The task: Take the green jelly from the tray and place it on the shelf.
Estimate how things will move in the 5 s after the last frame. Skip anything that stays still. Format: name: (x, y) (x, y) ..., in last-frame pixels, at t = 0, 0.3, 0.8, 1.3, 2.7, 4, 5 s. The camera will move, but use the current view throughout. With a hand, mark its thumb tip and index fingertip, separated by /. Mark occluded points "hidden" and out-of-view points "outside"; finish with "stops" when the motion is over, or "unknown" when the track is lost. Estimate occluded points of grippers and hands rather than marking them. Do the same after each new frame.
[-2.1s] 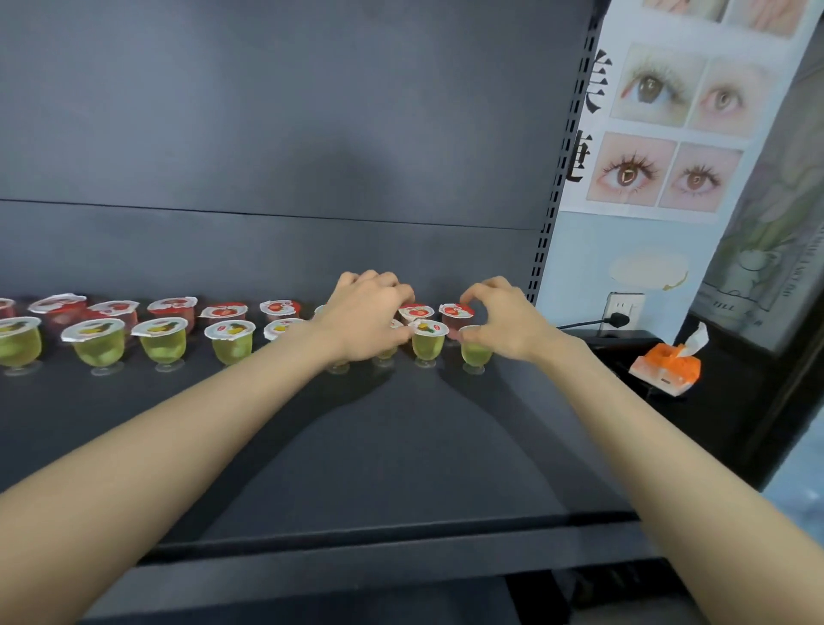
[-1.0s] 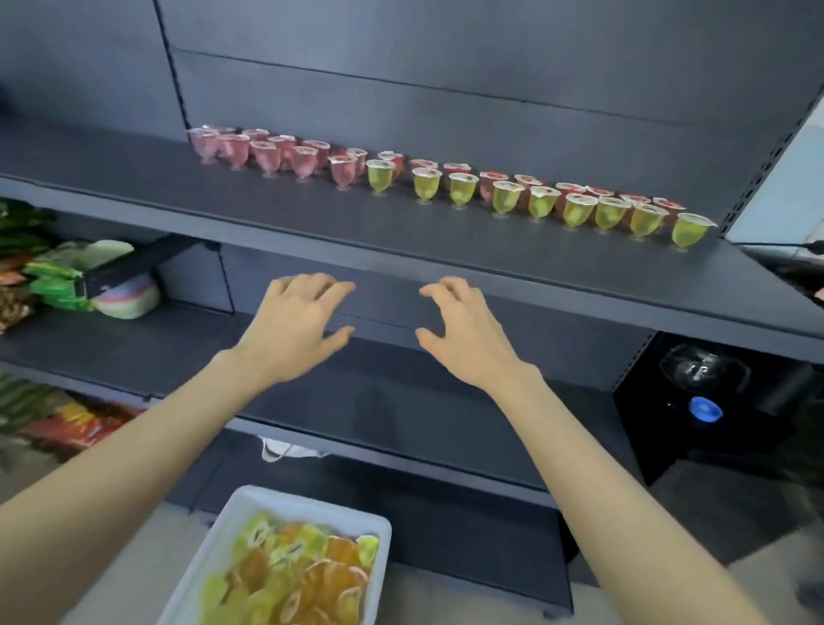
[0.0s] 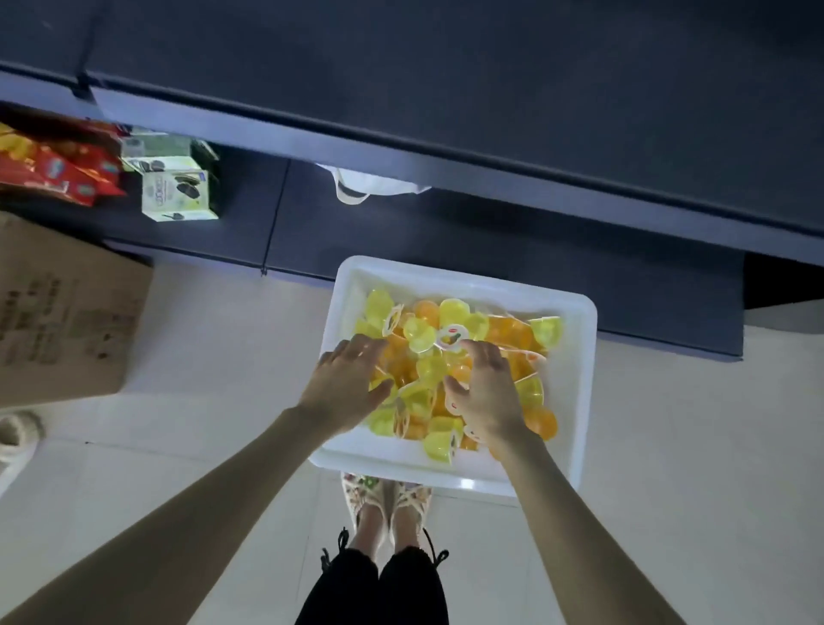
green jelly cup: (420, 335) (420, 335) (421, 338) (416, 381) hidden hidden hidden
green jelly cup: (452, 338) (452, 338) (457, 340) (487, 362) hidden hidden hidden
left hand: (392, 372)/(390, 333) (413, 363)/(414, 322) (416, 354)/(415, 322) (443, 373)/(394, 342) unknown
right hand: (445, 371)/(459, 334) (435, 355)/(460, 319) (439, 351)/(459, 324) (471, 362)/(499, 339) unknown

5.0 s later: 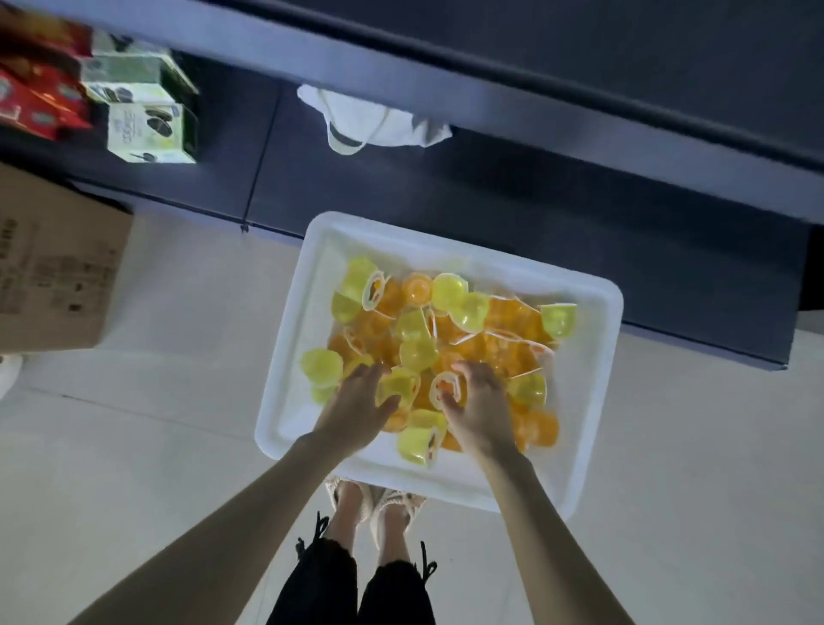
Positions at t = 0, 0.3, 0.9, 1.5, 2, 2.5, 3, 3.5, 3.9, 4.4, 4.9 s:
green jelly cup: (417, 353) (417, 353) (424, 358) (449, 363) hidden hidden hidden hidden hidden hidden hidden
left hand: (399, 390)/(389, 365) (408, 390)/(394, 361) (410, 390)/(384, 375) (412, 387)/(374, 372) unknown
right hand: (438, 388)/(449, 363) (418, 366)/(440, 342) (416, 358)/(440, 344) (455, 368)/(459, 372) unknown

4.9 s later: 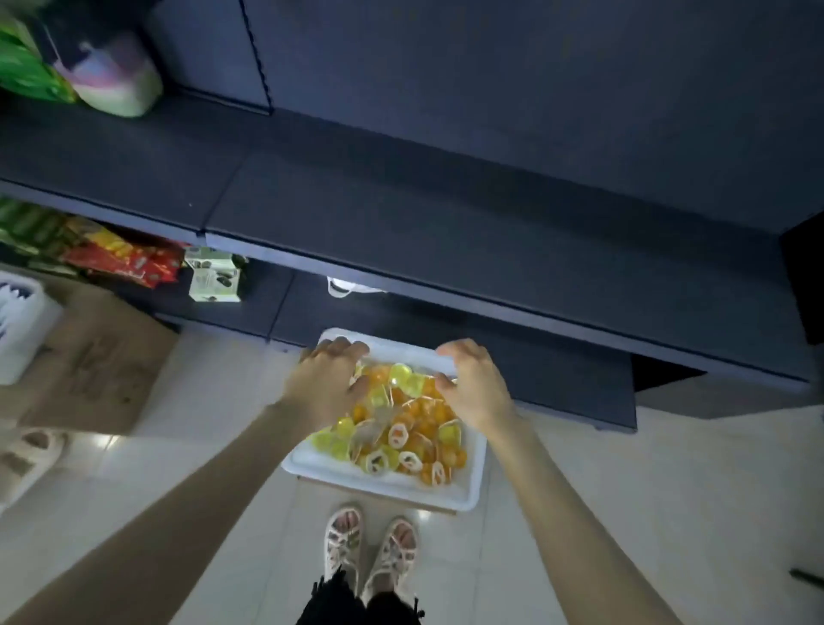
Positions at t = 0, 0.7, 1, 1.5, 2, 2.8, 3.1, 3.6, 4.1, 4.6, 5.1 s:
green jelly cup: (345, 419) (345, 419) (345, 419) (350, 424) (354, 432) (363, 413) (379, 366) outside outside outside outside
green jelly cup: hidden (383, 452) (383, 452) (383, 452) (381, 449) (399, 410) (441, 356) outside outside outside outside
left hand: (370, 369)/(367, 342) (356, 432)/(344, 409) (352, 437)/(344, 416) (356, 431)/(346, 421) (356, 448)/(346, 436) (372, 411)/(365, 400) (394, 364)/(394, 356) outside outside outside outside
right hand: (437, 368)/(437, 345) (391, 462)/(402, 444) (393, 461)/(406, 438) (393, 457)/(405, 436) (359, 473)/(379, 451) (396, 413)/(409, 399) (445, 344)/(441, 328) outside outside outside outside

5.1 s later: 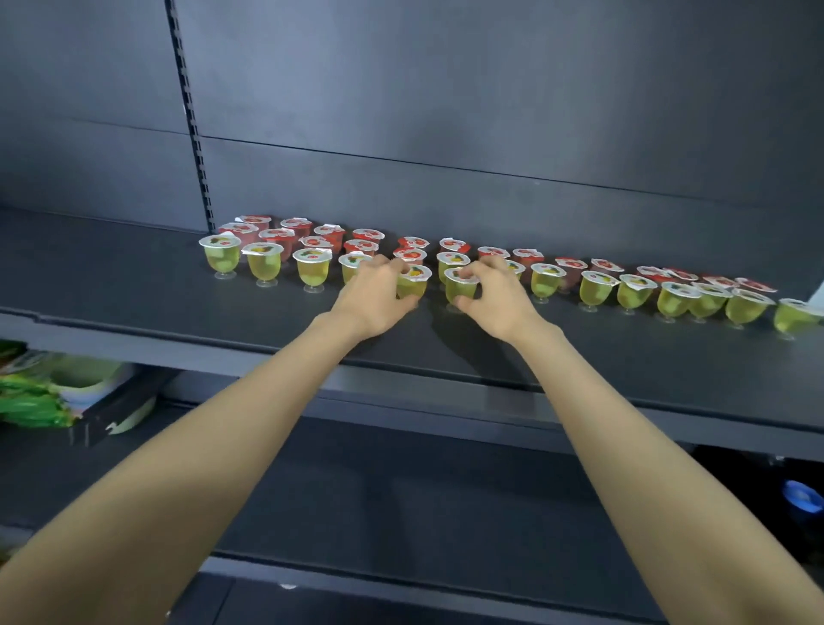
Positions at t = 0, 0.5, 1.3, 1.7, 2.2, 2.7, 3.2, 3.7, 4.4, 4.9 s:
green jelly cup: outside outside outside outside outside outside outside outside (545, 370) (526, 303)
green jelly cup: outside outside outside outside outside outside outside outside (633, 383) (589, 303)
left hand: (417, 294)/(405, 269) (324, 474)/(322, 437) outside outside outside outside outside outside (575, 405)/(543, 347) (539, 315)/(524, 285)
right hand: (457, 297)/(460, 270) (409, 447)/(411, 414) outside outside outside outside outside outside (612, 383)/(631, 340) (577, 307)/(573, 285)

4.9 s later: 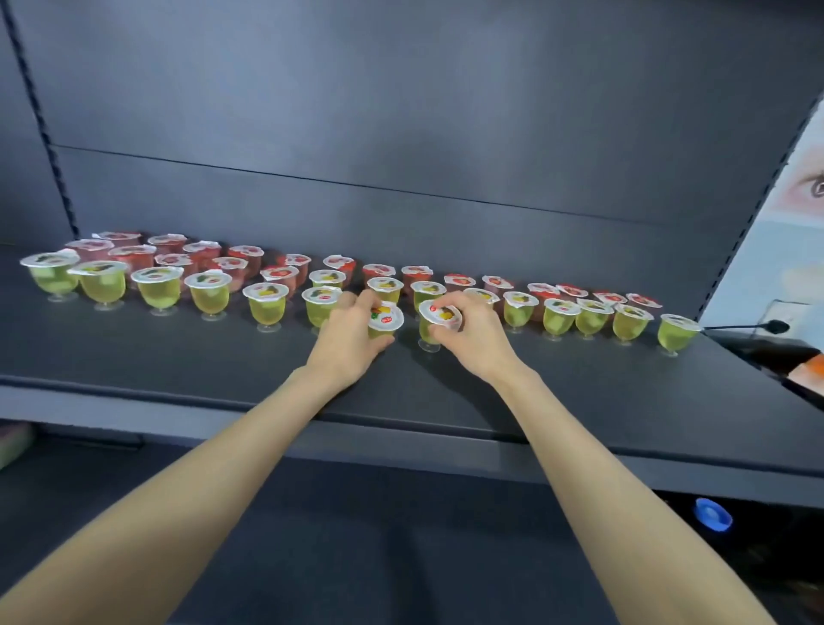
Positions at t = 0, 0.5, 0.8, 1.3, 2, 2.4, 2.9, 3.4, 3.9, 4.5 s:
left hand: (391, 336)/(378, 303) (388, 323)/(375, 300) (363, 331)/(365, 296) (197, 434)/(209, 392) outside outside outside outside outside outside
right hand: (433, 326)/(431, 303) (424, 315)/(417, 303) (425, 333)/(424, 308) (278, 426)/(287, 392) outside outside outside outside outside outside/(266, 624)

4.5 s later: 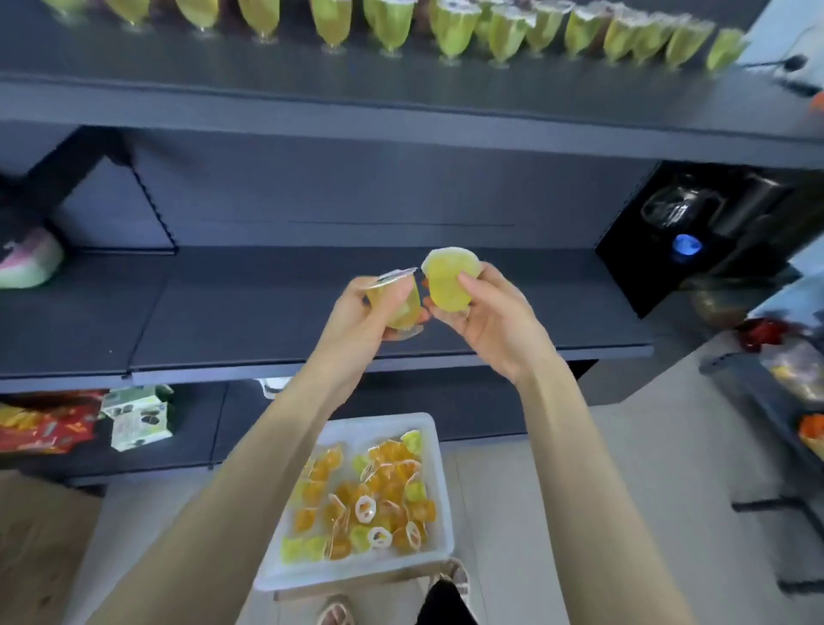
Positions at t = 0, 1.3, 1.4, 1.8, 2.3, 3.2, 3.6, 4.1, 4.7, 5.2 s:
green jelly cup: (397, 299) (576, 39) (576, 38) (570, 42) (570, 42) hidden hidden hidden hidden hidden
green jelly cup: (451, 278) (601, 37) (600, 36) (598, 40) (598, 40) hidden hidden hidden hidden hidden
left hand: (415, 277)/(413, 283) (591, 38)/(576, 18) (588, 40)/(576, 19) (581, 24)/outside (453, 83)/(440, 44) (314, 465)/(301, 455) (312, 491)/(288, 482) (313, 475)/(289, 471) (318, 482)/(297, 479) (314, 483)/(293, 481)
right hand: (454, 273)/(443, 263) (597, 49)/(599, 19) (598, 50)/(600, 19) (616, 49)/(614, 11) (517, 86)/(514, 46) (349, 454)/(352, 435) (356, 502)/(367, 483) (349, 499)/(369, 478) (346, 469)/(363, 451) (337, 463)/(356, 464)

